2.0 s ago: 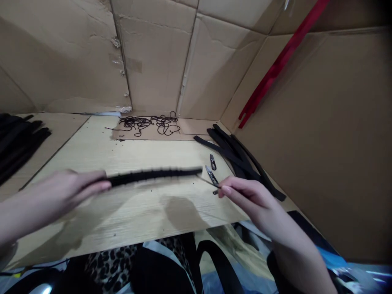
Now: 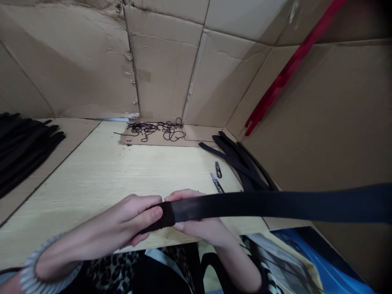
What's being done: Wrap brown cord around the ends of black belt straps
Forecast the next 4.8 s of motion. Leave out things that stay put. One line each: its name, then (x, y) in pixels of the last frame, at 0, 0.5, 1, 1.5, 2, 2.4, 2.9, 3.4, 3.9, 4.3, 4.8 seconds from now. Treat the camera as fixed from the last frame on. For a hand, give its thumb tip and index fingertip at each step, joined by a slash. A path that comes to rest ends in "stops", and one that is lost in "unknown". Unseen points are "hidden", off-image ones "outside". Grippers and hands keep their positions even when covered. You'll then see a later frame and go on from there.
black belt strap: (214, 206) (207, 200) (201, 190) (189, 182) (169, 173) (155, 188) (182, 208) (195, 201) (196, 202) (192, 201) (171, 197)
brown cord: (168, 214) (174, 223) (180, 221) (178, 219) (170, 212) (173, 229) (176, 243) (182, 233) (181, 236) (171, 239) (171, 229)
right hand: (171, 227)/(164, 200) (180, 230)/(173, 206) (183, 223)/(180, 222) (271, 219)/(210, 190) (265, 223)/(199, 208) (218, 235)/(196, 216) (191, 212)/(190, 193) (187, 202)/(184, 202) (187, 205)/(185, 207) (185, 209)/(181, 206) (174, 230)/(172, 242)

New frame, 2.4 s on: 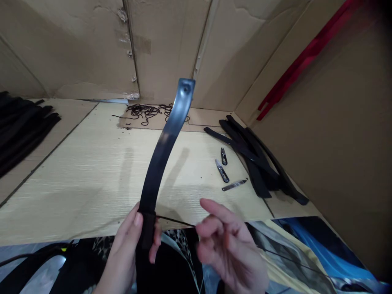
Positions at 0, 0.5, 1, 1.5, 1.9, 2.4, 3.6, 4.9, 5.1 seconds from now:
black belt strap: (154, 173) (184, 195) (199, 188) (200, 190) (196, 188) (172, 183) (168, 186) (203, 201) (191, 190)
brown cord: (173, 220) (177, 231) (183, 220) (182, 224) (172, 226) (171, 217) (172, 219) (189, 231) (184, 225)
left hand: (147, 207)/(157, 222) (167, 220)/(182, 238) (187, 221)/(183, 236) (182, 218)/(183, 236) (182, 220)/(173, 231) (159, 198)/(169, 216) (162, 199)/(166, 223) (175, 214)/(189, 258) (183, 220)/(185, 257)
right hand: (228, 231)/(201, 207) (195, 201)/(193, 180) (190, 189)/(186, 189) (189, 193)/(187, 194) (187, 197)/(183, 193) (175, 217)/(173, 230) (179, 223)/(165, 218) (184, 236)/(182, 235) (180, 224)/(185, 226)

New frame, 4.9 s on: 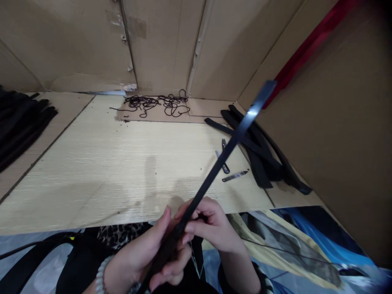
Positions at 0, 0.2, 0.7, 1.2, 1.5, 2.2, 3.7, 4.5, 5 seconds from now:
black belt strap: (202, 191) (190, 180) (192, 177) (188, 185) (192, 183) (197, 176) (205, 174) (201, 179) (206, 183)
brown cord: (187, 220) (183, 215) (187, 211) (183, 220) (183, 215) (189, 211) (192, 210) (193, 218) (192, 219)
left hand: (172, 204)/(187, 246) (181, 209)/(183, 244) (179, 207)/(185, 224) (172, 211)/(174, 253) (172, 203)/(184, 232) (182, 202)/(191, 229) (178, 197)/(192, 226) (179, 204)/(191, 236) (177, 205)/(194, 239)
right hand: (182, 225)/(180, 224) (178, 213)/(184, 216) (184, 208)/(184, 207) (178, 224)/(171, 210) (180, 211)/(193, 218) (187, 207)/(190, 208) (191, 209)/(187, 200) (191, 215)/(189, 206) (192, 217)/(204, 222)

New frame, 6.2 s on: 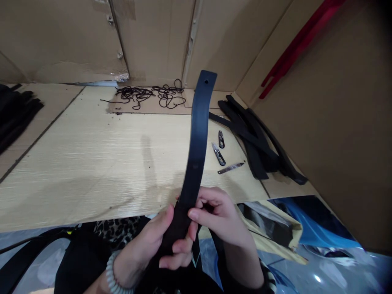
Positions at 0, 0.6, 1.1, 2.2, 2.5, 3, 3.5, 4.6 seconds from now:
black belt strap: (193, 177) (197, 170) (196, 174) (197, 173) (194, 178) (191, 171) (189, 175) (191, 175)
brown cord: (187, 212) (185, 206) (186, 205) (193, 210) (194, 216) (194, 207) stops
left hand: (172, 200)/(194, 238) (180, 204)/(189, 213) (170, 199)/(189, 223) (188, 220)/(194, 236) (177, 218)/(183, 251) (172, 205)/(189, 238) (170, 193)/(186, 241) (169, 195)/(182, 245)
right hand: (184, 210)/(187, 215) (182, 207)/(187, 200) (182, 204)/(193, 209) (189, 211)/(181, 207) (196, 221)/(185, 215) (193, 206)/(200, 220) (189, 204)/(182, 209) (194, 212)/(175, 201)

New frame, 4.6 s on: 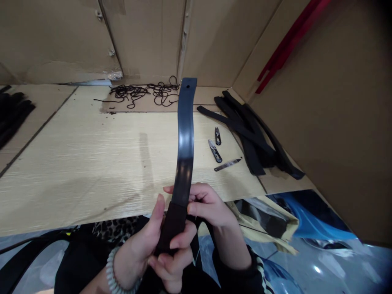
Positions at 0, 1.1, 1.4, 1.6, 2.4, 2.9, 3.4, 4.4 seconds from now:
black belt strap: (184, 173) (198, 168) (196, 165) (190, 165) (186, 166) (194, 170) (202, 174) (195, 165)
brown cord: (186, 207) (184, 196) (182, 192) (178, 193) (181, 198) (180, 194) (186, 208) (179, 195)
left hand: (162, 194)/(175, 245) (173, 198)/(187, 226) (175, 192)/(181, 212) (170, 189)/(176, 208) (174, 195)/(181, 215) (175, 193)/(183, 215) (176, 192)/(186, 228) (180, 196)/(182, 205)
right hand: (186, 211)/(167, 200) (181, 195)/(193, 202) (180, 189)/(192, 199) (176, 192)/(176, 195) (177, 197)/(183, 204) (179, 191)/(190, 201) (186, 208)/(181, 202) (177, 193)/(190, 194)

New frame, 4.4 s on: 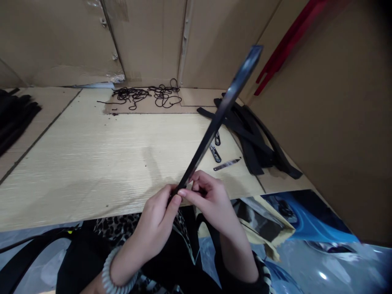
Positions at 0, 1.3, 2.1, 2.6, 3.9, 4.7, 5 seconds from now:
black belt strap: (194, 163) (187, 161) (181, 160) (189, 162) (194, 167) (191, 160) (180, 166)
brown cord: (179, 192) (182, 190) (176, 189) (179, 193) (175, 197) (183, 203) (181, 201)
left hand: (179, 193)/(181, 202) (166, 186)/(178, 202) (172, 184)/(181, 209) (170, 189)/(177, 208) (170, 183)/(181, 210) (171, 194)/(188, 200) (170, 186)/(187, 222)
right hand: (176, 190)/(189, 191) (182, 188)/(184, 195) (172, 187)/(184, 196) (180, 192)/(186, 203) (173, 195)/(185, 202) (171, 204)/(176, 196) (178, 197)/(185, 200)

